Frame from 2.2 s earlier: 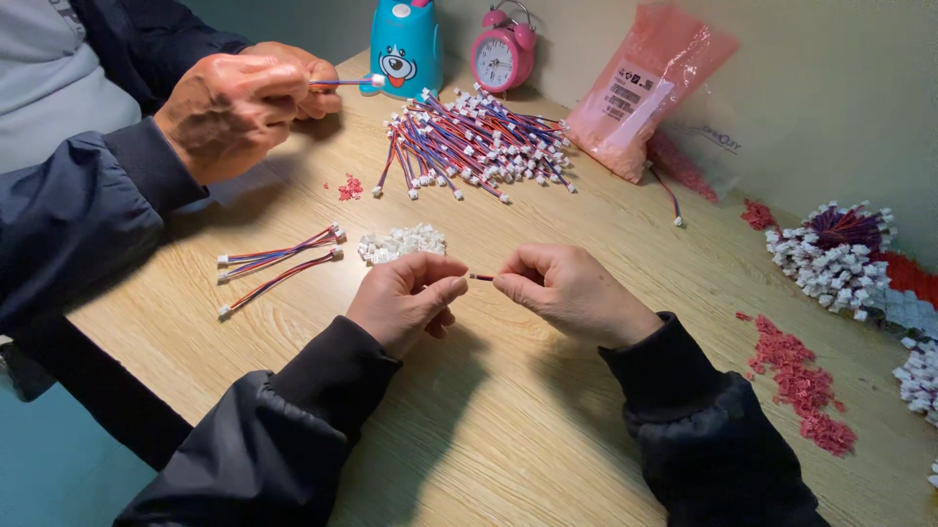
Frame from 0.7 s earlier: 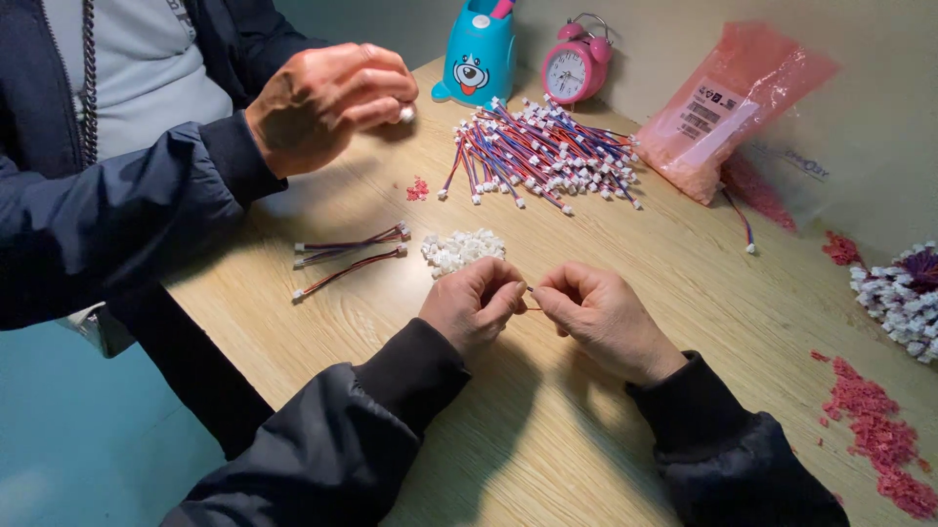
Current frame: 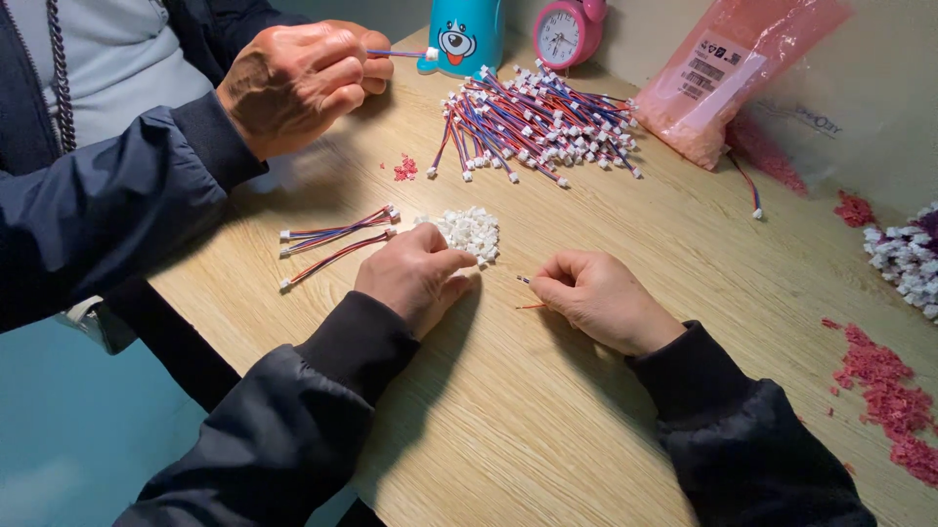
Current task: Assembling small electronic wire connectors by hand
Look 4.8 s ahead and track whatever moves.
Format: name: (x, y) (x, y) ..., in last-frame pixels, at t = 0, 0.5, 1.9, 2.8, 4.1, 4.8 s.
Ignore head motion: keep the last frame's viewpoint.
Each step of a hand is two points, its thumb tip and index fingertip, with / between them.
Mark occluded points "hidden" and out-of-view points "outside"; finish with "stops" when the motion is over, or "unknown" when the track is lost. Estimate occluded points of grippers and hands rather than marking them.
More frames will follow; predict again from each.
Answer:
small white connector housing: hidden (495, 255) (527, 278) (528, 281) (530, 269) (524, 271)
left hand: (464, 284)/(470, 266) (484, 263)/(483, 262) (519, 272)/(530, 267) (522, 274)/(531, 266) (516, 276)/(522, 267) (521, 277)/(517, 272)
right hand: (540, 294)/(538, 294) (541, 287)/(541, 290) (548, 285)/(553, 286) (549, 288)/(558, 292) (550, 271)/(551, 278) (542, 280)/(543, 283)

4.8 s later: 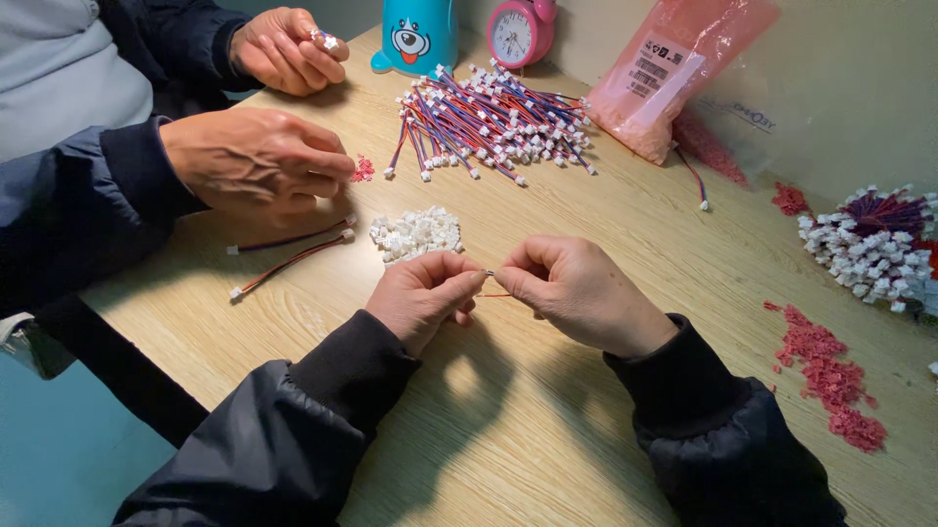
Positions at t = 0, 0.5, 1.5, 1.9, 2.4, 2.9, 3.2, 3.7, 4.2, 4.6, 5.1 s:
small white connector housing: (487, 272) (484, 274) (485, 281) (485, 281) (479, 271) (479, 276) (479, 276) (476, 274) (469, 263) (470, 269) (469, 271)
left hand: (483, 278)/(480, 273) (472, 270)/(482, 262) (480, 282)/(487, 268) (481, 285)/(485, 272) (470, 268)/(475, 255) (480, 270)/(480, 274) (481, 272)/(479, 277) (478, 269)/(476, 275) (465, 253)/(467, 261) (464, 259)/(464, 252) (465, 261)/(463, 252)
right hand: (503, 281)/(505, 284) (502, 276)/(506, 280) (501, 283)/(512, 288) (495, 286)/(510, 293) (498, 277)/(496, 279) (491, 280)/(498, 283) (487, 285)/(491, 288) (486, 279)/(488, 282) (480, 280)/(482, 272) (500, 276)/(506, 279) (498, 280)/(508, 281)

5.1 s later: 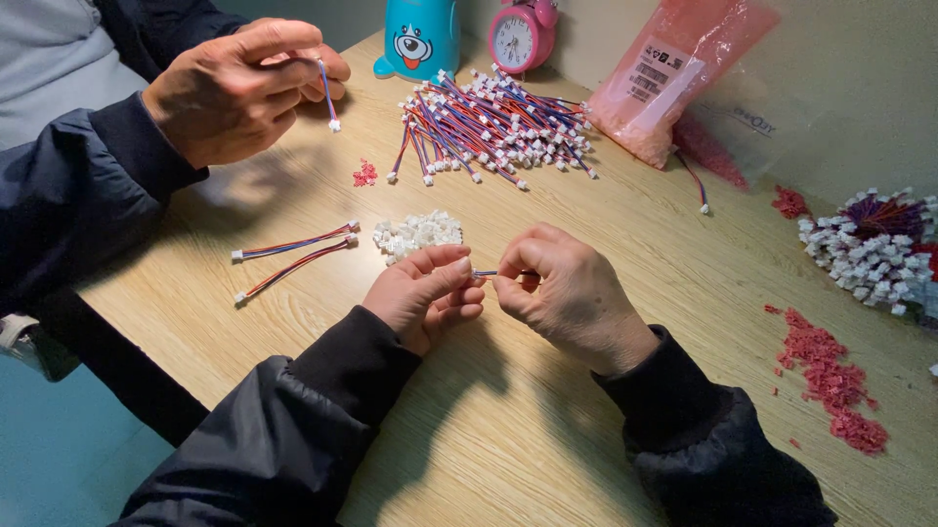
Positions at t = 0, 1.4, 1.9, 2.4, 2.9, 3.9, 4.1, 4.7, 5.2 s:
short multicolored wire cable: (495, 274) (286, 249) hidden hidden hidden hidden hidden hidden hidden
small bunch of wire cables: (295, 256) (295, 256) (278, 235) (252, 250) (259, 259) stops
pile of white connector housings: (418, 234) (418, 234) (418, 234) (418, 234) (418, 234) (377, 212) (376, 213) (496, 229) (574, 239)
left hand: (467, 263)/(465, 254) (236, 266)/(235, 249) (246, 256)/(250, 242) (231, 258)/(222, 248) (344, 348)/(335, 301) (347, 336)/(338, 276) (349, 337)/(340, 276) (335, 320)/(329, 263) (429, 280)/(404, 197)
right hand: (500, 283)/(510, 284) (588, 417)/(583, 395) (541, 522)/(538, 515) (541, 491)/(530, 477) (480, 396)/(499, 362) (358, 225)/(355, 216) (361, 228)/(357, 218) (484, 249)/(479, 236) (555, 243)/(566, 212)

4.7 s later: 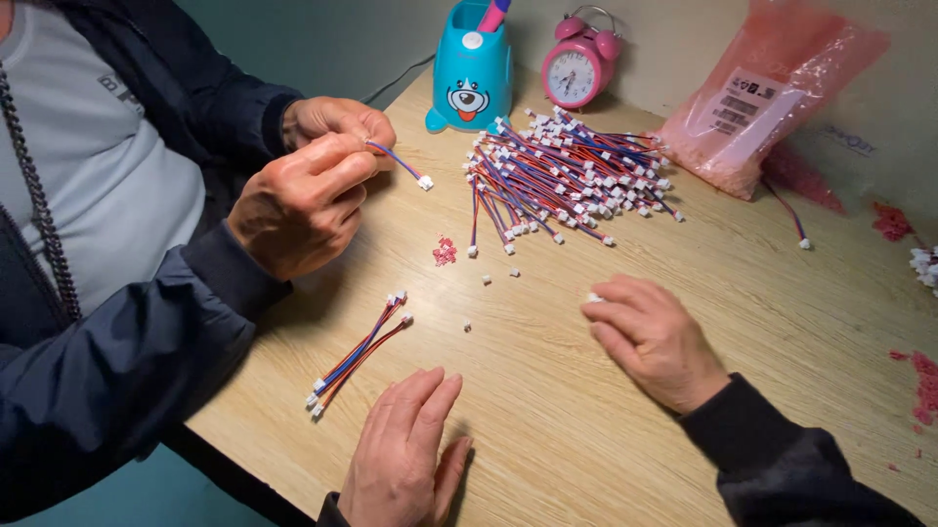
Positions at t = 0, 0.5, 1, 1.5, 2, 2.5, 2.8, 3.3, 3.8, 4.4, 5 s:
pile of white connector housings: (598, 300) (677, 300) (682, 306) (715, 283) (745, 281) (730, 269) (760, 272) stops
large pile of red and blue wire cables: (566, 176) (566, 176) (566, 176) (566, 176) (566, 176) (566, 176) (566, 176) (558, 171) (575, 183) (573, 190) (551, 221)
left hand: (463, 434)/(453, 380) (534, 360)/(495, 275) (635, 362)/(611, 282) (716, 350)/(735, 262) (809, 299)/(762, 220) (748, 324)/(715, 234) (596, 327)/(578, 254) (570, 309)/(565, 314) (565, 268)/(577, 275) (529, 255)/(545, 227) (584, 320)/(554, 267)
right hand: (593, 328)/(585, 314) (662, 308)/(669, 272) (664, 344)/(704, 273) (718, 311)/(730, 250) (704, 349)/(771, 291) (714, 272)/(728, 243) (656, 217)/(668, 190) (467, 201)/(532, 135) (526, 230)/(542, 180) (531, 266)/(553, 251) (567, 142)/(592, 139)

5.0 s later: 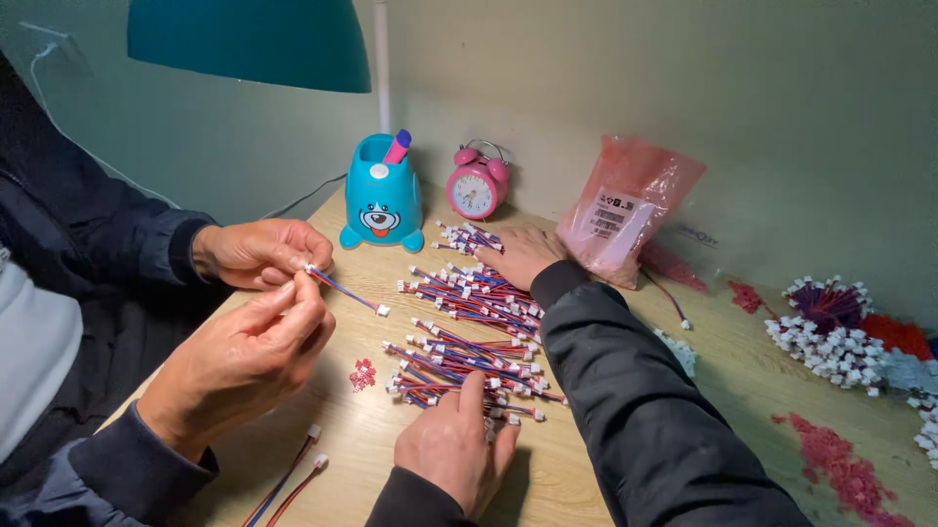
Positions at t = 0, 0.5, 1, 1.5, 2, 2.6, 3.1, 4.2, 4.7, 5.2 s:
large pile of red and blue wire cables: (472, 325) (459, 338) (487, 379) (513, 359) (500, 389) (488, 395) stops
red and blue cable with white connectors: hidden hidden hidden hidden hidden hidden (504, 412) (442, 381) (452, 373) (464, 369)
left hand: (513, 429)/(477, 376) (488, 409)/(464, 360) (470, 450)/(465, 395) (401, 458)/(389, 398) (432, 429)/(411, 375) (485, 407)/(480, 389) (493, 417)/(485, 393) (430, 382)/(431, 365) (414, 384)/(417, 370) (409, 383)/(408, 368)
right hand: (478, 250)/(501, 243) (447, 299)/(479, 301) (493, 339)/(515, 318) (468, 404)/(490, 390) (524, 377)/(518, 382) (560, 419)/(556, 418) (533, 422)/(534, 423) (446, 403)/(468, 406) (465, 385)/(476, 377) (538, 373)/(529, 294)

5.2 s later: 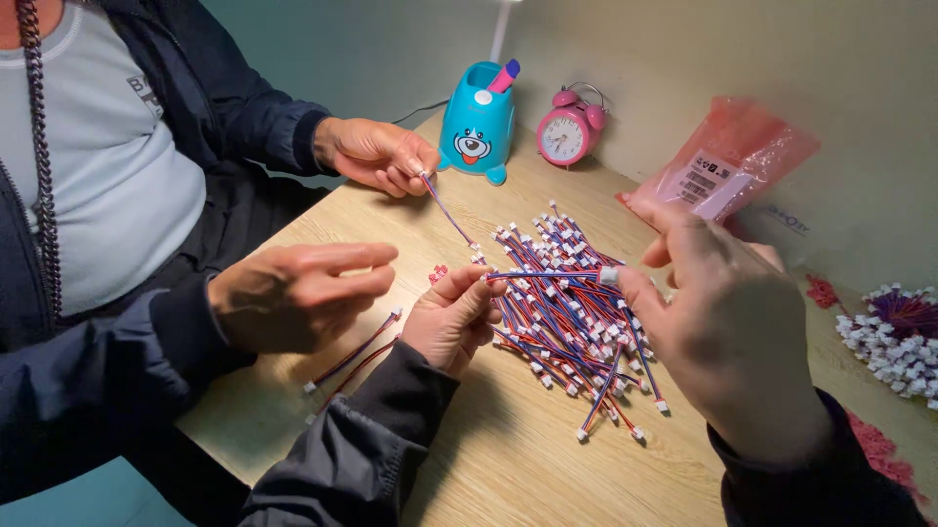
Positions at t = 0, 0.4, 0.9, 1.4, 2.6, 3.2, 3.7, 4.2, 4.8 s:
red and blue cable with white connectors: (548, 274) (529, 289) (523, 302) (522, 306) (524, 294) (519, 315) (536, 403) (553, 464) (553, 464)
left hand: (488, 286)/(488, 274) (516, 300)/(514, 288) (516, 306)/(517, 295) (515, 308)/(517, 300) (507, 298)/(504, 287) (515, 309)/(513, 295) (494, 370)/(497, 357) (506, 346)/(511, 328) (523, 334)/(526, 322)
right hand: (624, 277)/(636, 203) (534, 292)/(539, 284) (530, 304)/(531, 308) (525, 303)/(532, 317) (534, 286)/(532, 294) (524, 315)/(528, 315) (624, 369)/(612, 361) (599, 369)/(603, 364) (585, 348)/(602, 354)

